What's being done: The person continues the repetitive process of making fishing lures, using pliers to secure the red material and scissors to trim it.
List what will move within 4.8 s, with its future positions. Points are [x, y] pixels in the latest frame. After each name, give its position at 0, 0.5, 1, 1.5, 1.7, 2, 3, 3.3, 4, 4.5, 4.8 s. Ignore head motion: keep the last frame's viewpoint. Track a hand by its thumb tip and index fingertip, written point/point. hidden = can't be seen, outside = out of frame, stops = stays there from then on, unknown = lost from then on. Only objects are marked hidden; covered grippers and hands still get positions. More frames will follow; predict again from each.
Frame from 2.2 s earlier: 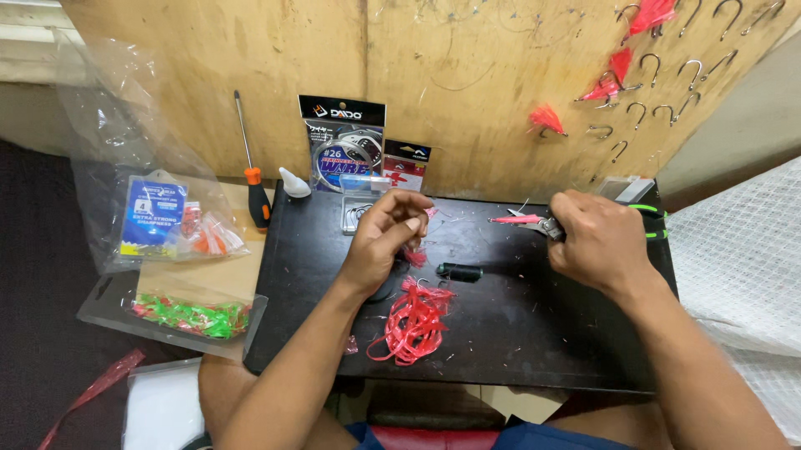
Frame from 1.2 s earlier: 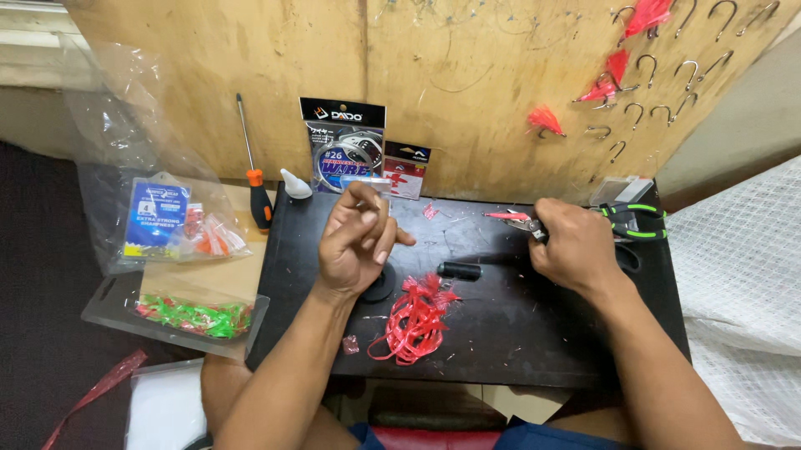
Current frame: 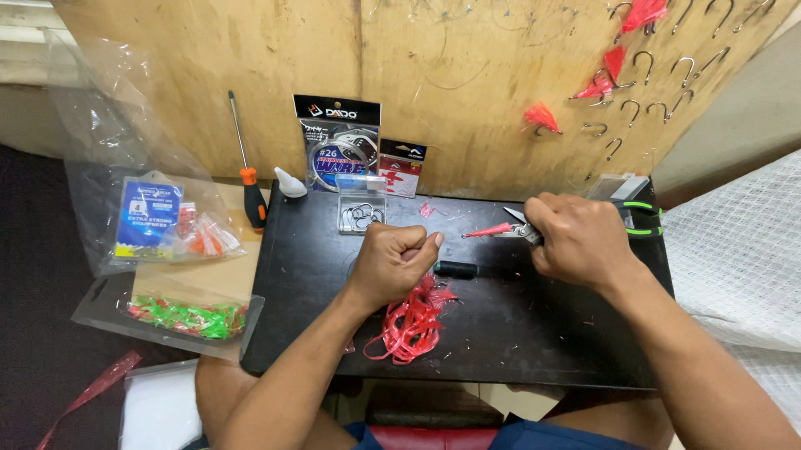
fish hook lure with red tuft: [489, 231] [487, 225] [495, 227] [474, 222] [460, 213] [465, 215] [465, 217] [464, 216] [465, 233] [456, 240] [471, 225]
small black-handled pliers: [528, 233] [522, 230] [526, 234] [507, 223] [525, 212] [510, 220] [504, 226] [508, 225] [503, 234] [500, 235] [507, 231]
left hand: [439, 236]/[402, 267] [435, 225]/[405, 247] [412, 210]/[407, 180] [453, 231]/[450, 239] [446, 226]/[444, 231] [450, 228]/[446, 231] [450, 231]/[446, 234] [449, 231]/[447, 233] [452, 235]/[428, 258] [437, 234]/[412, 261] [446, 241]/[449, 239]
right hand: [545, 241]/[542, 226] [537, 239]/[535, 223] [532, 246]/[539, 234] [524, 232]/[524, 214] [536, 235]/[543, 206] [528, 245]/[526, 212] [522, 242]/[524, 221] [523, 244]/[528, 219] [521, 245]/[523, 229] [512, 243]/[515, 230] [525, 241]/[527, 228]

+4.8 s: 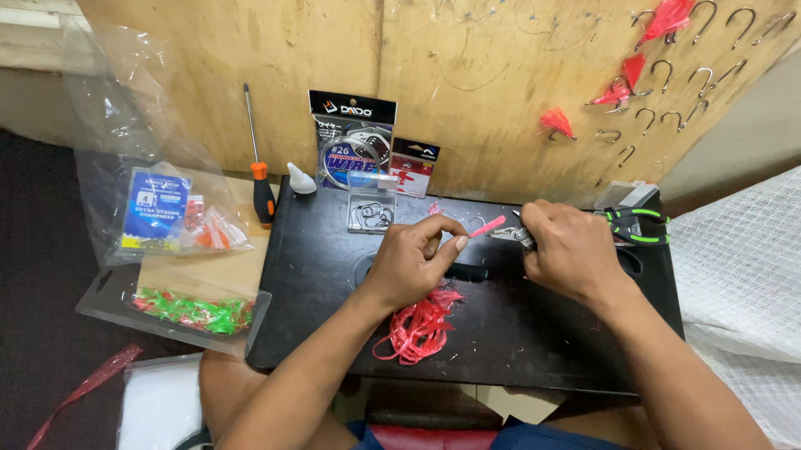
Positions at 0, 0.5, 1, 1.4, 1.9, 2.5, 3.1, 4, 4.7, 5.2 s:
fish hook lure with red tuft: [484, 228] [477, 215] [452, 192] [453, 192] [449, 193] [457, 196] [461, 198] [461, 200] [446, 190] [449, 191]
small black-handled pliers: [519, 235] [513, 232] [504, 238] stops
black-handled scissors: [623, 261] [623, 261] [623, 261] [623, 261] [602, 261] [586, 274] [528, 252] [524, 260] [592, 262] [577, 261]
left hand: [459, 242]/[461, 241] [456, 235]/[458, 237] [444, 218]/[453, 227] [444, 219]/[453, 226] [438, 219]/[452, 229] [444, 224]/[451, 231] [447, 226]/[451, 230] [447, 226]/[451, 229] [440, 218]/[449, 216] [436, 215]/[447, 216]
right hand: [534, 246]/[537, 233] [519, 252]/[524, 228] [495, 255]/[507, 226] [544, 234]/[558, 222] [613, 288]/[604, 248] [580, 299]/[581, 252] [542, 283]/[537, 237] [538, 290]/[529, 251] [606, 293]/[620, 281] [599, 303]/[602, 282]

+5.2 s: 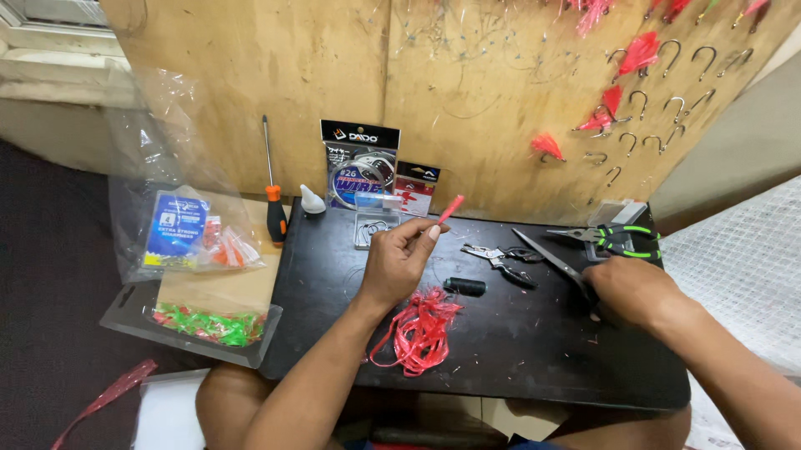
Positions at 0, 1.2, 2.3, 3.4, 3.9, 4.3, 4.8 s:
fish hook lure with red tuft: [449, 209] [444, 204] [504, 203] [498, 193] [501, 199] stops
left hand: [437, 230]/[448, 231] [441, 223]/[448, 227] [490, 219]/[496, 216] [486, 212]/[492, 211] [490, 216]/[491, 215] [486, 217]/[485, 219] [483, 219]/[483, 217]
right hand: [598, 316]/[599, 295] [485, 240]/[484, 238] [494, 244]/[504, 240] [516, 212]/[513, 209] [507, 217]/[508, 216] stops

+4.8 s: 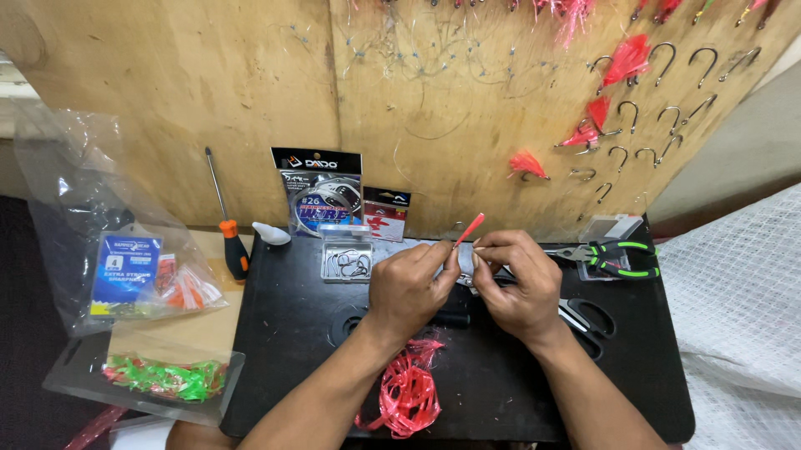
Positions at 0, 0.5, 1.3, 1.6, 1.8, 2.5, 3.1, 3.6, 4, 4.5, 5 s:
fish hook lure with red tuft: [469, 230] [466, 227] [482, 239] [472, 228] [464, 222] [469, 227] [476, 232] [468, 231] [463, 222] [450, 224] [458, 225]
thin metal needle: [472, 249] [470, 247] [495, 232] [518, 222] [487, 244] [472, 247] [470, 242] [497, 234] [479, 246] [471, 251] [472, 250]
left hand: [454, 251]/[453, 249] [454, 250]/[452, 252] [466, 265]/[464, 265] [458, 255]/[459, 254] [451, 246]/[458, 252] [454, 249]/[463, 250] [461, 256]/[467, 254] [450, 248]/[462, 253] [451, 247]/[459, 248] [456, 252]/[458, 253] [457, 253]/[459, 262]
right hand: [474, 251]/[475, 255] [472, 249]/[472, 253] [498, 235]/[497, 241] [519, 226]/[520, 231] [488, 245]/[490, 250] [473, 250]/[475, 254] [476, 247]/[477, 249] [505, 233]/[505, 237] [479, 251]/[480, 252] stops

